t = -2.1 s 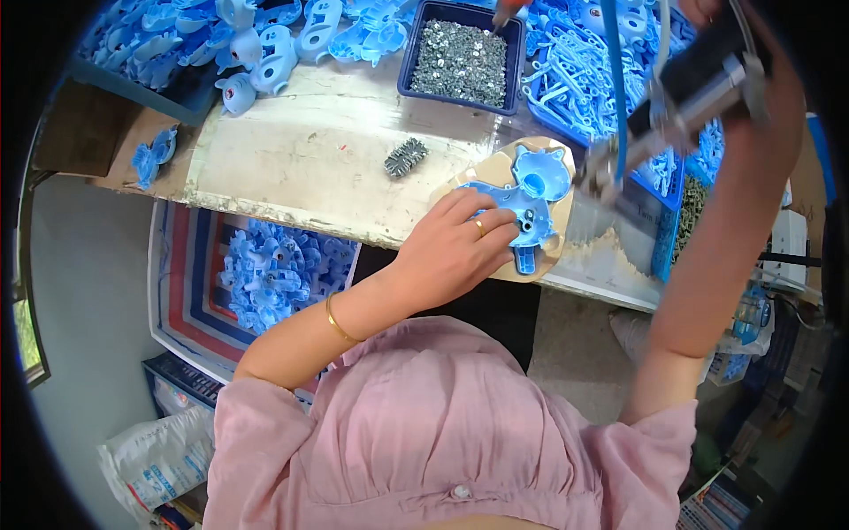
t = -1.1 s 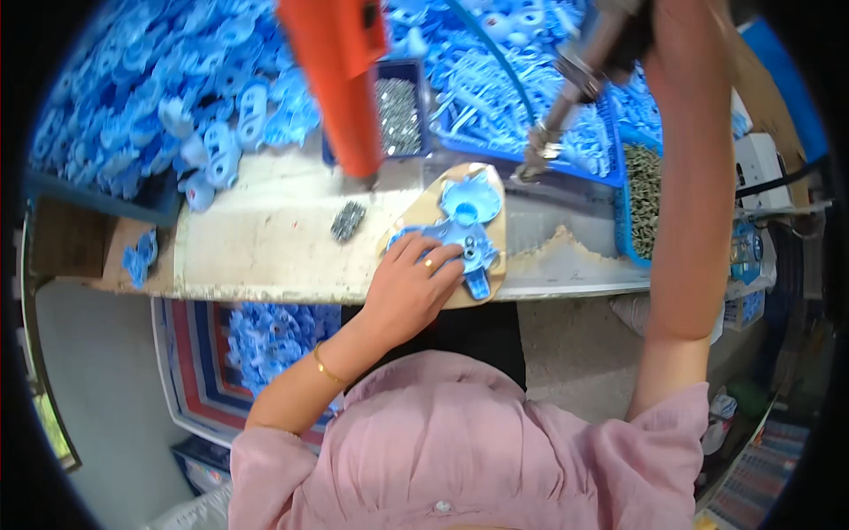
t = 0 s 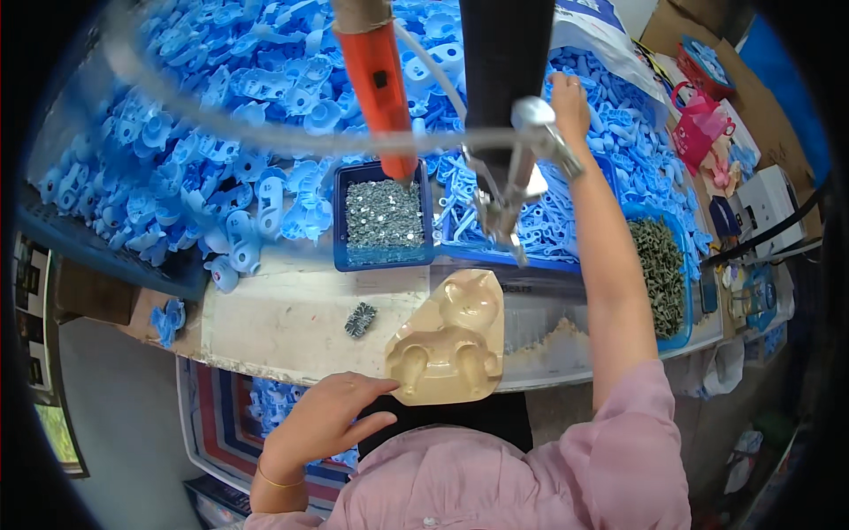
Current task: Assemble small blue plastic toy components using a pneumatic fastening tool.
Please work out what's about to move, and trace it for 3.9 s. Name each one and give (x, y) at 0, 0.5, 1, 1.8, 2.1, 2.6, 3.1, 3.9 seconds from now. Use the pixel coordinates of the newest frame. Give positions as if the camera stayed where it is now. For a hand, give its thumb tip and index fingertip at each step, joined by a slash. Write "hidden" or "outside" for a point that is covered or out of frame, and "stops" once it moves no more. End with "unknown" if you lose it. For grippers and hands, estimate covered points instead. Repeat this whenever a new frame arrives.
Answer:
blue toy body shell: hidden hidden hidden hidden hidden hidden (194, 205) (462, 326)
blue toy leg piece: hidden hidden (477, 303) (454, 331) (417, 357) (410, 363) (404, 379) (404, 379)
blue toy leg piece: hidden hidden hidden hidden (546, 258) (475, 371) (471, 368) (473, 378)
left hand: (394, 420)/(394, 387) (463, 413)/(479, 387) (473, 353)/(485, 326) (442, 371)/(454, 346) (415, 392)/(425, 371) (417, 386)/(421, 369) (238, 238)/(217, 219) (322, 327)/(350, 299)
right hand: (518, 99)/(544, 86) (568, 96)/(559, 100) (521, 195)/(515, 198) (581, 113)/(574, 106) (542, 236)/(532, 229) (475, 348)/(471, 337) (472, 343)/(468, 337) (457, 386)/(448, 371)

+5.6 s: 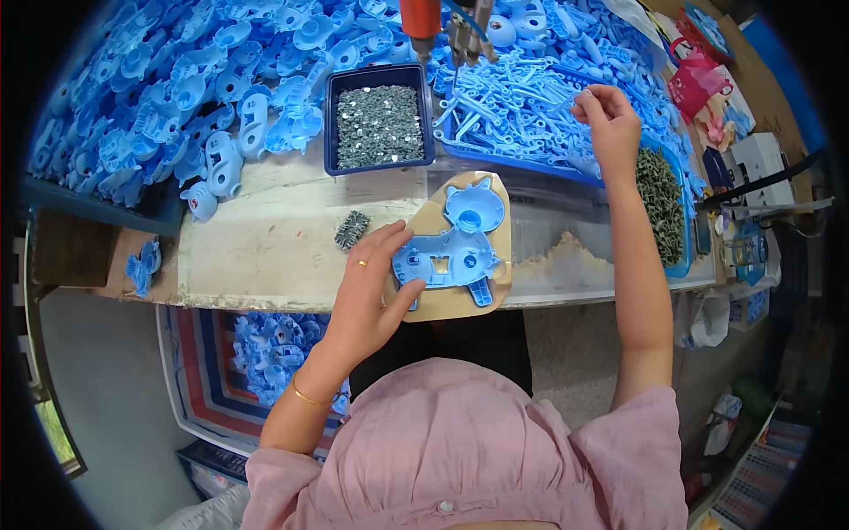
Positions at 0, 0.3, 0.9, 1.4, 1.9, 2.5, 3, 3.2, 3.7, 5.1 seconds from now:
orange electric screwdriver: (421, 19) (421, 19) (421, 19) (421, 19) (421, 19) (421, 19) (421, 19) hidden hidden outside
thin blue plastic link rod: (576, 103) (486, 220) (466, 263) (461, 265) (485, 260) (471, 283) (445, 258) (446, 255) (446, 261) (439, 262)
small metal spring: hidden hidden hidden (667, 182) (513, 246) (489, 279) (468, 260) (467, 259) (471, 264) (466, 258)
left hand: (417, 286)/(412, 233) (457, 269)/(451, 212) (461, 279)/(468, 263) (459, 279)/(466, 265) (493, 263)/(479, 255) (482, 288)/(477, 282) (435, 276)/(423, 235) (432, 265)/(424, 231) (428, 267)/(423, 242) (379, 149)/(364, 144)
right hand: (577, 96)/(577, 92) (518, 200)/(515, 194) (653, 171)/(650, 159) (669, 174)/(665, 171) (529, 240)/(516, 235) (503, 285)/(488, 277) (480, 253)/(477, 233) (479, 250)/(479, 232) (477, 260)/(474, 248) (401, 26)/outside

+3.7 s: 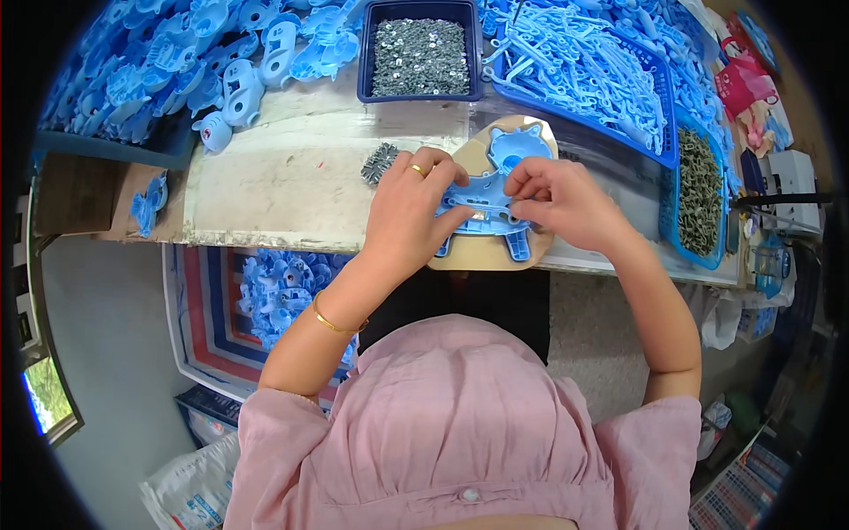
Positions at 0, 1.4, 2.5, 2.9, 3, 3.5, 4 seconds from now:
orange electric screwdriver: hidden outside outside (599, 5) (597, 6) (614, 17) (540, 58)
left hand: (462, 211)/(460, 183) (417, 83)/(399, 76) (484, 150)/(468, 134) (503, 182)/(485, 163) (504, 183)/(487, 166) (503, 193)/(493, 164) (473, 218)/(453, 146)
right hand: (516, 210)/(514, 196) outside (501, 31)/outside (492, 55)/(479, 15) (490, 59)/(477, 19) (493, 67)/(483, 31) (442, 122)/(442, 87)

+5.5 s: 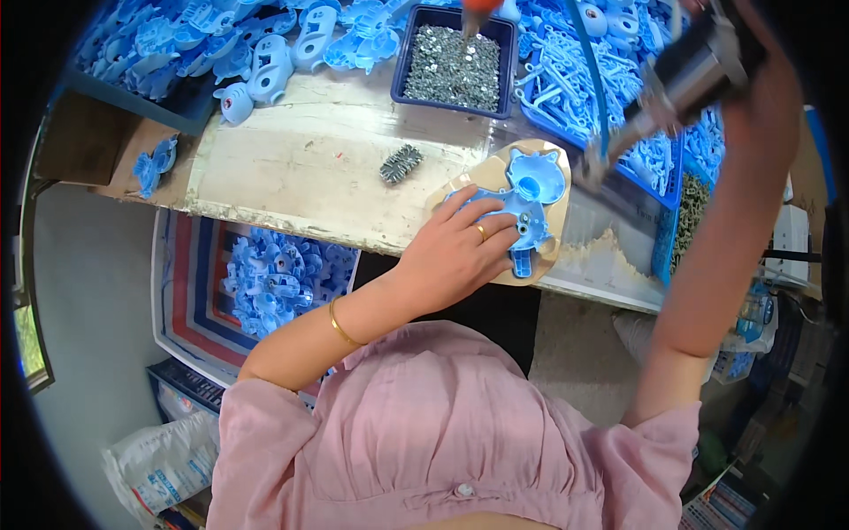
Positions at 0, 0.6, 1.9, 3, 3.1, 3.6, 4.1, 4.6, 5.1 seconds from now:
black pneumatic screwdriver: (690, 73) (690, 160) (594, 17) stops
blue toy body shell: hidden hidden (620, 20) (610, 209) (621, 172) (617, 130) stops
blue toy leg piece: hidden hidden hidden hidden hidden (660, 109) (626, 216) (472, 212) (459, 222)
blue toy leg piece: hidden hidden hidden hidden hidden hidden hidden (661, 90) (514, 251)
left hand: (502, 263)/(513, 236) (509, 256)/(515, 238) (437, 271)/(453, 215) (565, 248)/(602, 235) (574, 213)/(610, 200) (615, 191)/(653, 152) (594, 250)/(637, 233) (463, 261)/(487, 226) (447, 265)/(466, 239)

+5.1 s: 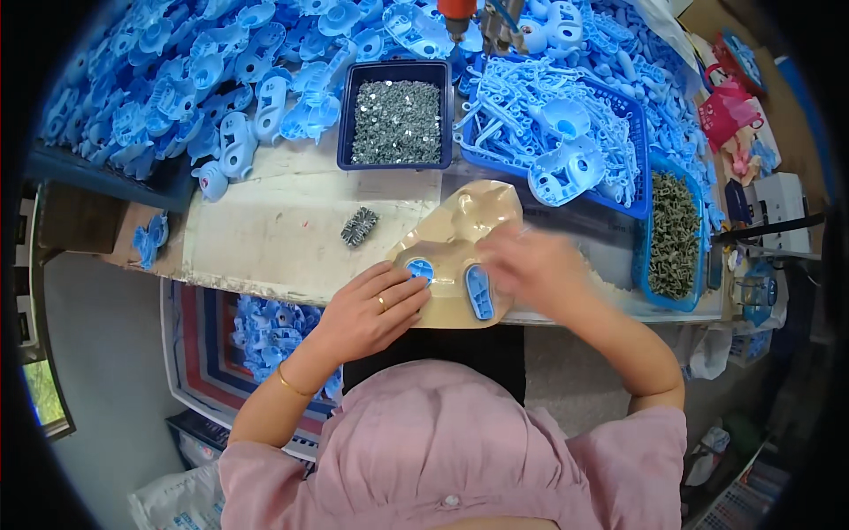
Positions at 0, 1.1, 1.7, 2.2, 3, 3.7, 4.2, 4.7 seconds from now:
blue toy body shell: (566, 156) (462, 248) (453, 255) (460, 255) stops
thin blue plastic link rod: hidden hidden hidden hidden (505, 276) (501, 285) (508, 269) (483, 257)
small metal spring: hidden hidden hidden hidden hidden (684, 212) (581, 233) (510, 249)
left hand: (414, 315)/(426, 290) (412, 323)/(423, 308) (413, 323)/(423, 313) (448, 325)/(465, 315) (499, 289)/(510, 266) (493, 295)/(505, 280) (501, 273)/(506, 268) (499, 259)/(481, 251)
right hand: (499, 263)/(493, 248) (465, 299)/(451, 278) (478, 284)/(466, 267) (562, 144)/(572, 142) (680, 213)/(682, 202) (690, 204)/(682, 199) (595, 213)/(571, 212) (520, 243)/(510, 238)

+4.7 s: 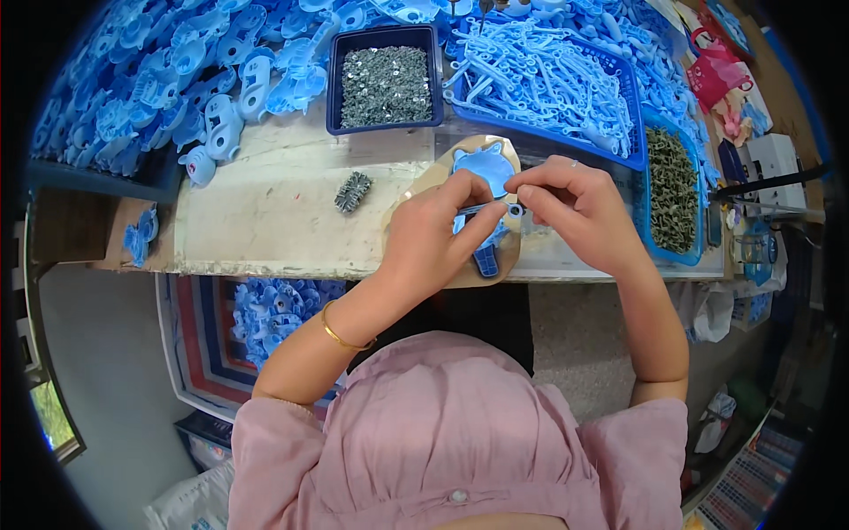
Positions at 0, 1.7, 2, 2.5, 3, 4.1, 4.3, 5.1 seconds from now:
orange electric screwdriver: (423, 3) (423, 3) (423, 3) (423, 3) hidden outside outside (513, 17)
thin blue plastic link rod: (486, 208) (450, 221) stops
small metal spring: (512, 196) (479, 223) stops
left hand: (502, 209)/(483, 203) (431, 233)/(426, 205) (430, 235)/(424, 215) (430, 230)/(422, 225) (400, 153)/(389, 153) (398, 102)/(386, 100) (443, 169)/(430, 157) (448, 194)/(438, 183)
right hand: (522, 191)/(511, 188) (482, 219)/(483, 200) (483, 229)/(478, 212) (489, 219)/(486, 207) outside (436, 43)/outside (419, 60)/(409, 3) (405, 75)/(412, 35)

